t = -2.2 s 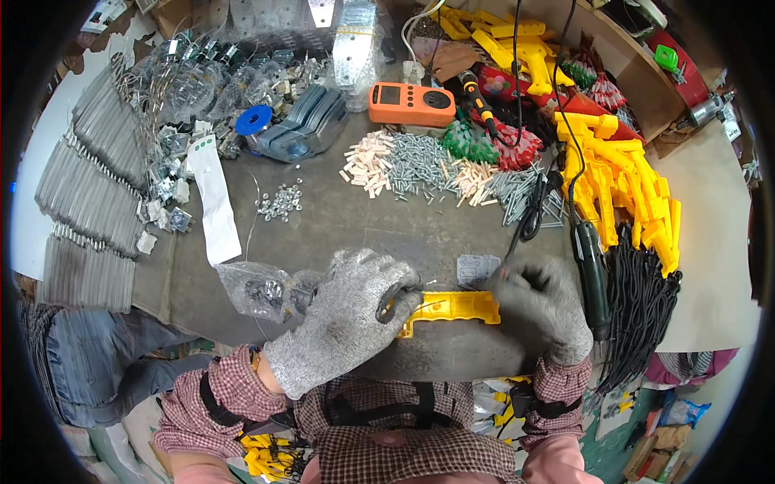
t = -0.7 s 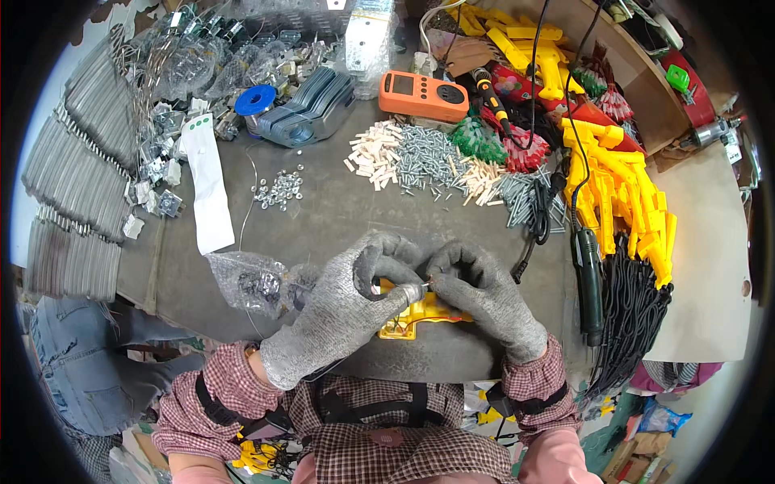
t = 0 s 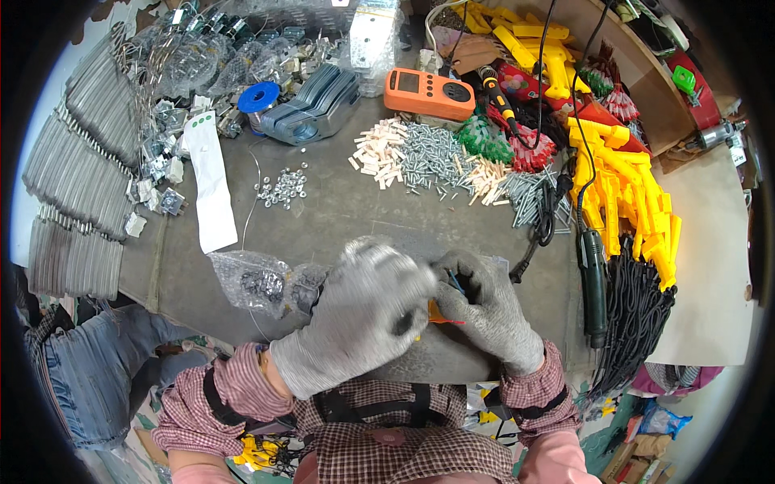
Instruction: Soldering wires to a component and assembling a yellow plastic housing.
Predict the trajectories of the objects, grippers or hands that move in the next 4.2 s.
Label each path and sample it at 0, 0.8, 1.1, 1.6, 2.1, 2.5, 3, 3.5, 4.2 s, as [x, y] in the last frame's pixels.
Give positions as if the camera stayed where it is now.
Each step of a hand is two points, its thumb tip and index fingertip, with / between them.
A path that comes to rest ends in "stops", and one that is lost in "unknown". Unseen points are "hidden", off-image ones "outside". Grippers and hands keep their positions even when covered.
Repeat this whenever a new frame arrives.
small cream insulating sleeve: hidden [402, 297] hidden hidden hidden hidden hidden [468, 273] hidden
left hand: [417, 302]/[429, 282] [422, 306]/[440, 253] [406, 302]/[434, 236] [410, 299]/[425, 257] [412, 300]/[421, 235] [409, 308]/[442, 254] [401, 306]/[449, 253] [418, 290]/[420, 273] [383, 325]/[375, 303]
right hand: [430, 297]/[432, 280] [429, 309]/[434, 295] [430, 313]/[432, 289] [432, 316]/[432, 291] [437, 321]/[429, 291] [427, 304]/[428, 284] [423, 310]/[423, 287] [466, 308]/[456, 294] [412, 323]/[403, 305]

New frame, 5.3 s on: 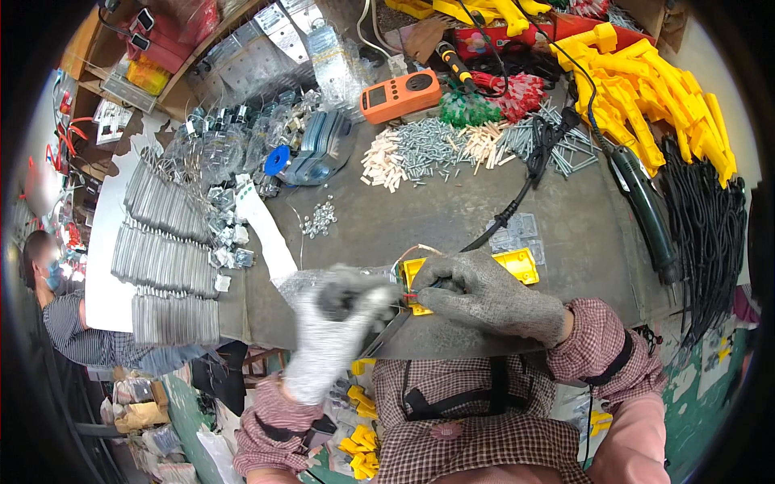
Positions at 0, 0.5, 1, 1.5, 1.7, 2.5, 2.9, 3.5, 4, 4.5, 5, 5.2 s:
yellow plastic housing with bubble-wrapped metal heater: [415, 272] [413, 268] [415, 262] [415, 263] [415, 262] [415, 262] [411, 266] [413, 259] [415, 255] [417, 263] [422, 257] [432, 268]
small cream insulating sleeve: hidden hidden hidden hidden hidden hidden [372, 179] [399, 285] hidden hidden hidden hidden
left hand: [387, 288]/[383, 282] [386, 320]/[396, 288] [413, 306]/[401, 281] [405, 293]/[389, 302] [406, 293]/[398, 301] [417, 303]/[394, 291] [359, 191]/[362, 181] [393, 299]/[388, 277] [413, 300]/[415, 281] [402, 272]/[397, 270] [419, 297]/[406, 284] [422, 290]/[417, 276]
right hand: [422, 300]/[417, 293] [425, 298]/[416, 282] [425, 297]/[423, 280] [429, 294]/[423, 277] [429, 297]/[422, 281] [430, 297]/[426, 283] [431, 283]/[426, 268] [429, 292]/[428, 276] [433, 290]/[418, 269] [438, 292]/[435, 273] [444, 281]/[437, 266] [524, 211]/[509, 191]

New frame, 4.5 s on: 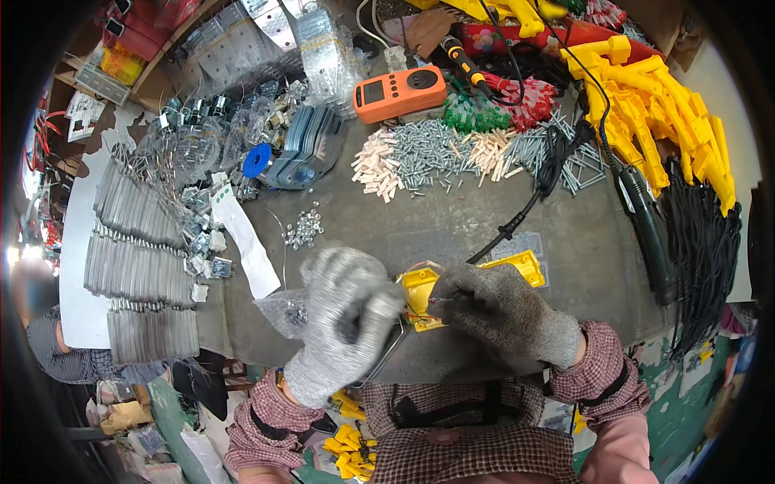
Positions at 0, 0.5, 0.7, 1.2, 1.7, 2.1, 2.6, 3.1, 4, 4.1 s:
yellow plastic housing with bubble-wrapped metal heater: [419, 288] [424, 281] [435, 292] [423, 297] [423, 297] [423, 297] [423, 297] [423, 297] [415, 282] [416, 282]
black power cord with plug: [545, 181] [546, 181] [533, 190] [570, 235] [538, 276] [555, 230] stops
metal thermostat with thin probe wire: hidden hidden hidden hidden [243, 102] [459, 240] [580, 333] [607, 351] [508, 325] [507, 324]
left hand: [404, 300]/[398, 297] [418, 321]/[405, 309] [421, 314]/[417, 300] [378, 268]/[366, 249] [253, 108]/[231, 102] [413, 269]/[402, 201] [298, 397]/[336, 394] [410, 282]/[427, 257] [343, 286]/[399, 265] [346, 286]/[398, 265]
right hand: [440, 317]/[436, 297] [448, 308]/[440, 291] [531, 230]/[516, 207] [549, 307]/[544, 288] [530, 272]/[521, 241] [465, 230]/[470, 147] [545, 304]/[568, 282] [609, 304]/[590, 283] [509, 322]/[487, 301] [510, 323]/[487, 302]

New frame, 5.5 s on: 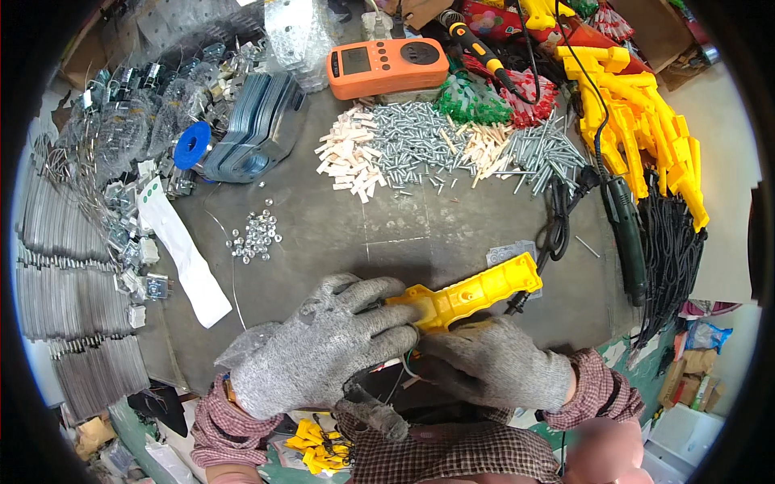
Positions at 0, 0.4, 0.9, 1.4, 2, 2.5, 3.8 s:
yellow plastic housing with bubble-wrapped metal heater: [426, 309] [431, 312] [425, 300] [424, 299] [418, 316] [420, 304] [412, 323]
metal thermostat with thin probe wire: hidden [478, 371] [454, 337] [453, 336] [434, 327] [436, 330] [428, 320]
black and orange soldering iron: [477, 46] [477, 46] [477, 46] [477, 46] [477, 46] [477, 46] [524, 212]
thin solder wire strand: [234, 282] [234, 282] [234, 282] [234, 282] [234, 282] [234, 282] [287, 281]
left hand: [380, 404]/[412, 336] [412, 424]/[420, 334] [413, 398]/[421, 329] [423, 394]/[415, 326] [418, 393]/[404, 308] [414, 403]/[422, 333] [340, 369]/[341, 338]
right hand: [435, 375]/[416, 341] [490, 389]/[480, 351] [479, 352]/[437, 311] [477, 341]/[431, 314] [461, 330]/[427, 307] [458, 340]/[427, 312] [572, 112]/[538, 130]

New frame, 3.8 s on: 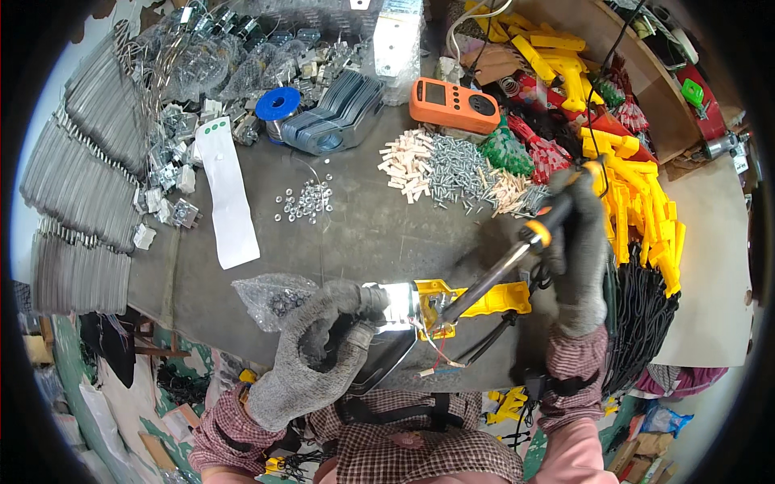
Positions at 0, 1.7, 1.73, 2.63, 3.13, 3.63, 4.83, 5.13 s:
black and orange soldering iron: [533, 236] [501, 251] [500, 251] [497, 253] [554, 318] [528, 321] stops
thin solder wire strand: [321, 248] [316, 259] [315, 259] [318, 260] hidden hidden [274, 234] [274, 234]
left hand: [360, 329]/[374, 298] [395, 363]/[413, 334] [395, 362]/[414, 334] [401, 361]/[421, 329] [429, 372]/[452, 341] [422, 360]/[457, 317] [403, 334]/[401, 307] [431, 323]/[432, 308]
right hand: [580, 173]/[554, 181] [526, 189]/[506, 205] [525, 188]/[504, 203] [521, 189]/[502, 204] [593, 300]/[582, 291] [581, 307]/[556, 302] [575, 306]/[549, 302] [575, 304]/[547, 301]

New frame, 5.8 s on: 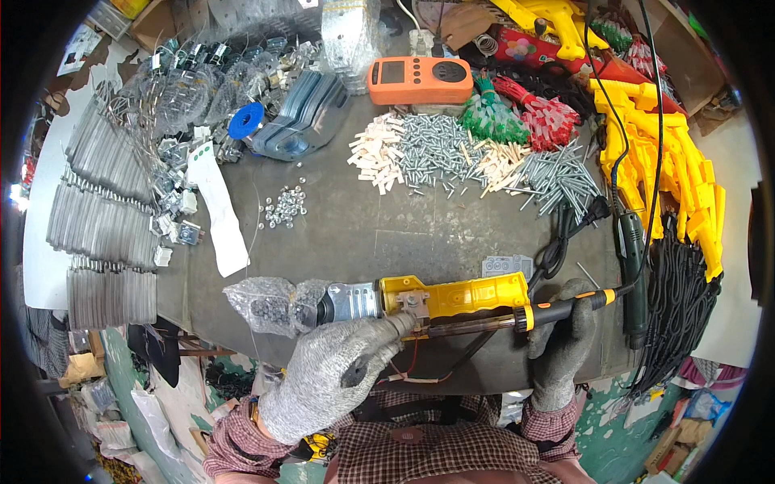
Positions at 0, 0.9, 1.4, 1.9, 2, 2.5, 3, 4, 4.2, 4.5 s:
black and orange soldering iron: [526, 317] [525, 317] [526, 317] [526, 317] [526, 318] [534, 318] [534, 318] [543, 316] stops
left hand: [391, 348]/[405, 315] [394, 356]/[412, 333] [396, 360]/[418, 334] [399, 353]/[423, 324] [399, 353]/[422, 322] [397, 352]/[417, 311] [396, 354]/[417, 310] [393, 351]/[419, 303] stops
right hand: [586, 292]/[560, 295] [586, 298]/[557, 295] [587, 295]/[559, 292] [586, 296]/[558, 293] [586, 294]/[559, 292] [591, 295]/[565, 293] [591, 295]/[563, 292] [604, 291]/[579, 291] stops

